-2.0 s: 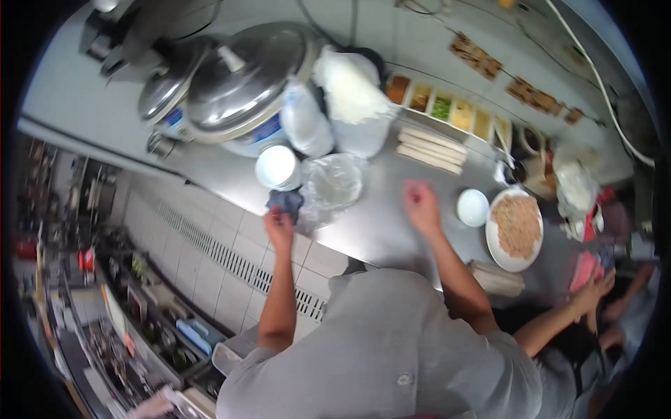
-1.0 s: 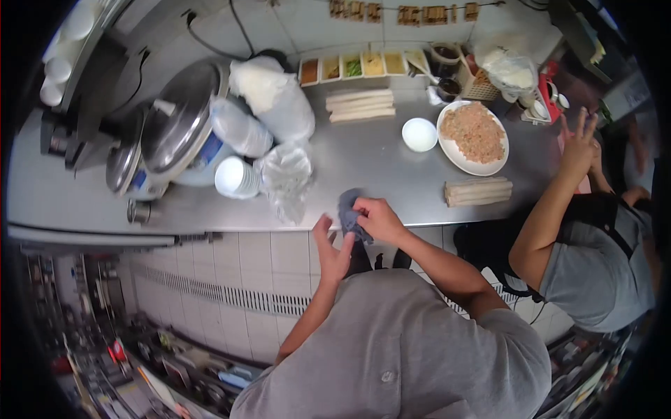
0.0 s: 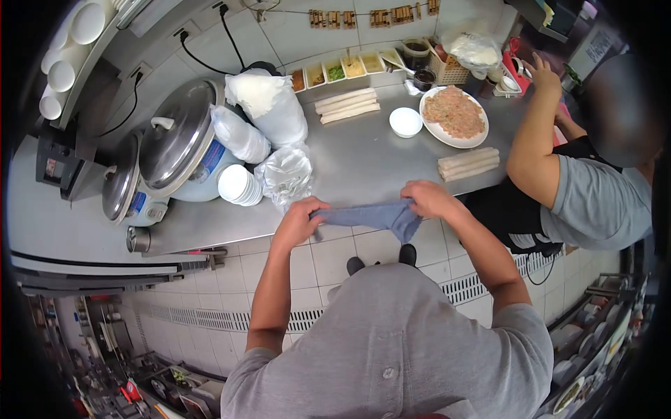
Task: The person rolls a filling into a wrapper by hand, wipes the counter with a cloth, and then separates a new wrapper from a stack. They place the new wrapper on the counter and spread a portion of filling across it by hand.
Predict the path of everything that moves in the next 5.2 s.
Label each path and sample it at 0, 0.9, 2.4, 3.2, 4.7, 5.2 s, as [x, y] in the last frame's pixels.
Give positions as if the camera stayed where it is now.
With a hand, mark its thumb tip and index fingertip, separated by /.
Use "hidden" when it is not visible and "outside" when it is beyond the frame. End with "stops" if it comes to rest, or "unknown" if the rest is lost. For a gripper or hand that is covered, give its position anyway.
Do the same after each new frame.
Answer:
blue-gray cloth: [375, 217] [344, 193] [394, 163] [272, 228] [261, 238] [226, 226]
left hand: [322, 220]/[328, 209] [303, 261]/[304, 255] [400, 177]/[405, 166] [279, 244]/[284, 238] [249, 226]/[241, 221] [214, 224]/[207, 224]
right hand: [410, 209]/[403, 201] [373, 178]/[380, 171] [473, 281]/[473, 281] [410, 249]/[410, 251] [254, 226]/[266, 197] [261, 207]/[258, 188]

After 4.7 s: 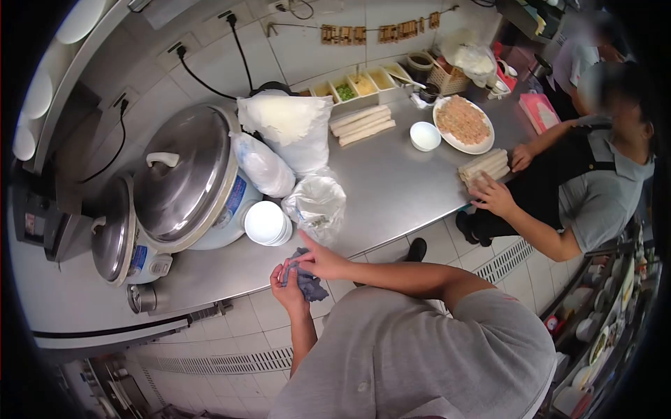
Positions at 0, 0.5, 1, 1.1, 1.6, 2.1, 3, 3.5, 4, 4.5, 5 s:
blue-gray cloth: [307, 278] [259, 272] [265, 267] stops
thin wrapper with ragged edges: [281, 118] [281, 118] [271, 114] [271, 108] [383, 90] [429, 146] [388, 176] [395, 184] [396, 187] stops
left hand: [292, 268]/[279, 264] [247, 272]/[235, 274] [290, 244]/[274, 237] [308, 213]/[287, 201] [388, 66]/[380, 68] [413, 139]/[406, 114] [393, 208]/[394, 203] [404, 200]/[400, 194] [405, 193]/[395, 174] [404, 182]/[398, 164] [395, 158]/[389, 142]
right hand: [302, 268]/[305, 232] [310, 246]/[301, 225] [295, 111]/[293, 107] [291, 90]/[292, 88] [419, 101]/[403, 87] [429, 129]/[418, 124] [424, 186]/[417, 183] [425, 186]/[417, 182] [412, 182]/[405, 167] [420, 177]/[417, 163] [413, 164]/[413, 163]

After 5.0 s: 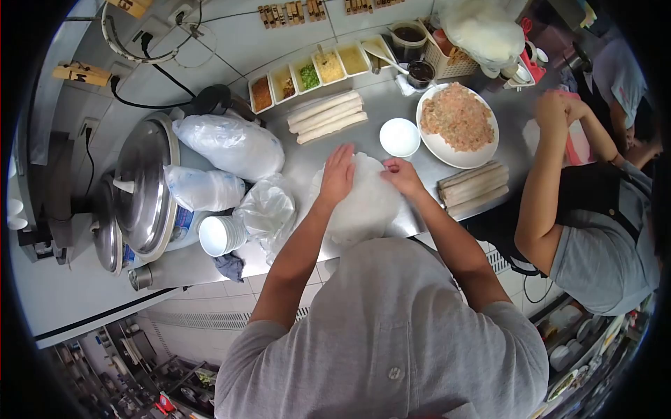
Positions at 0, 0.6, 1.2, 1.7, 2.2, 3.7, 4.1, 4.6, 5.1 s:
thin wrapper with ragged edges: [360, 199] [359, 198] [355, 204] [311, 288] [300, 399] hidden hidden hidden hidden
thin round wrapper with a small hole: [482, 30] [482, 30] [482, 30] [482, 30] [482, 30] [482, 30] [492, 28] [508, 36] [401, 116]
left hand: [355, 166]/[350, 146] [364, 159]/[362, 154] [329, 168]/[330, 167] [311, 289]/[299, 287] [306, 401]/[299, 404] [271, 253]/[258, 249] [269, 251]/[257, 248] [254, 273]/[241, 275] [337, 155]/[349, 140]
right hand: [381, 171]/[383, 168] [383, 174]/[385, 172] [380, 186]/[384, 180] [314, 276]/[309, 275] [302, 322]/[302, 318] [424, 49]/[423, 50] [450, 32]/[458, 28] [509, 7]/[505, 12] [445, 70]/[428, 64]

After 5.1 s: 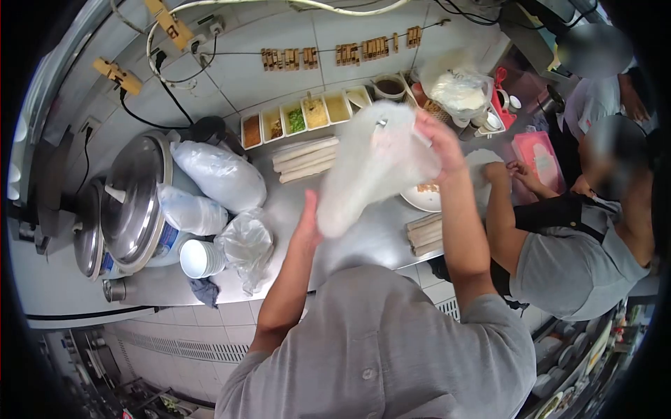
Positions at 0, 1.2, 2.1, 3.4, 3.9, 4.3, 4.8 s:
thin round wrapper with a small hole: [372, 162] [334, 204] [327, 224] [331, 232] [338, 237] stops
stack of round wrappers: [459, 90] [459, 90] [459, 90] [459, 90] [459, 90] [454, 91] [459, 76]
left hand: [316, 194]/[327, 182] [287, 210]/[283, 210] [326, 256]/[324, 250] [305, 262]/[309, 255] [308, 262]/[309, 256] [302, 260]/[309, 254] [302, 261]/[306, 255]
right hand: [411, 124]/[397, 118] [352, 187]/[350, 180] [354, 262]/[343, 249] [363, 267]/[360, 266] [453, 116]/[452, 111] [474, 89]/[479, 90] [472, 57]/[473, 60]

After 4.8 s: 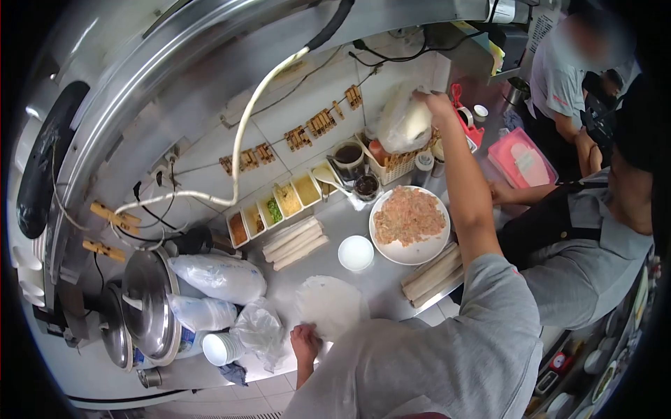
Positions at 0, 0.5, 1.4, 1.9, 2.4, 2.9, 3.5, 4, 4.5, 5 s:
stack of round wrappers: [407, 122] [338, 287] [266, 325] [306, 315] [307, 331] [313, 318] [326, 310] [331, 308] [327, 313] [345, 213]
clear plastic bag with black writing: [403, 124] [340, 296] [281, 332] [234, 365] [255, 382] [255, 382] [255, 382] [255, 382] [255, 382] [297, 279]
left hand: [311, 336]/[314, 330] [286, 288]/[298, 277] [225, 355]/[224, 336] [185, 410]/[187, 394] [308, 362]/[254, 329] [289, 329]/[276, 316] [337, 357]/[329, 346] [310, 302]/[287, 285] [311, 312]/[304, 300] [328, 229]/[323, 212]
right hand: [413, 96]/[416, 98] [324, 281]/[315, 266] [324, 322]/[304, 309] [311, 311]/[300, 306] [297, 331]/[284, 324] [305, 313]/[288, 301] [360, 328]/[351, 323] [339, 297]/[349, 280] [336, 307]/[329, 296] [380, 216]/[369, 200]

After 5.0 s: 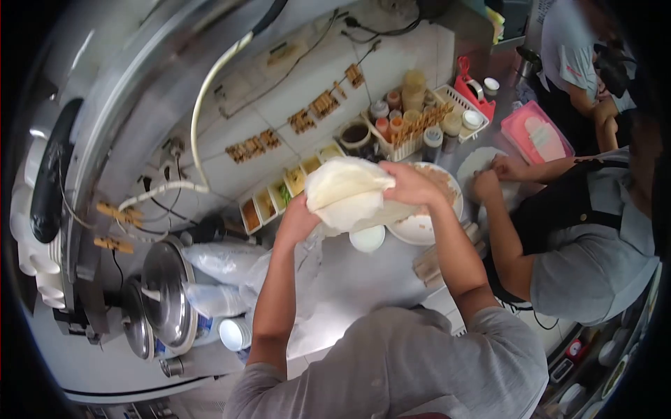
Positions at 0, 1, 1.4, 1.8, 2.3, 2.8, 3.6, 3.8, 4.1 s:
stack of round wrappers: [351, 194] [406, 114] stops
clear plastic bag with black writing: [299, 262] [280, 283] [289, 394] [300, 375] [288, 326] [270, 305] [227, 311] [241, 307] [245, 300]
left hand: [332, 210]/[327, 193] [263, 310]/[248, 300] [314, 391]/[299, 380] [311, 373]/[300, 366] [311, 333]/[281, 318] [288, 298]/[287, 290] [257, 352]/[263, 342] [257, 355]/[262, 347] [263, 350]/[265, 343]
right hand: [384, 195]/[374, 178] [312, 274]/[297, 267] [310, 386]/[289, 384] [308, 362]/[301, 352] [312, 295]/[308, 289] [290, 321]/[287, 313] [250, 300]/[250, 296] [261, 302]/[262, 299] [264, 303]/[262, 300]

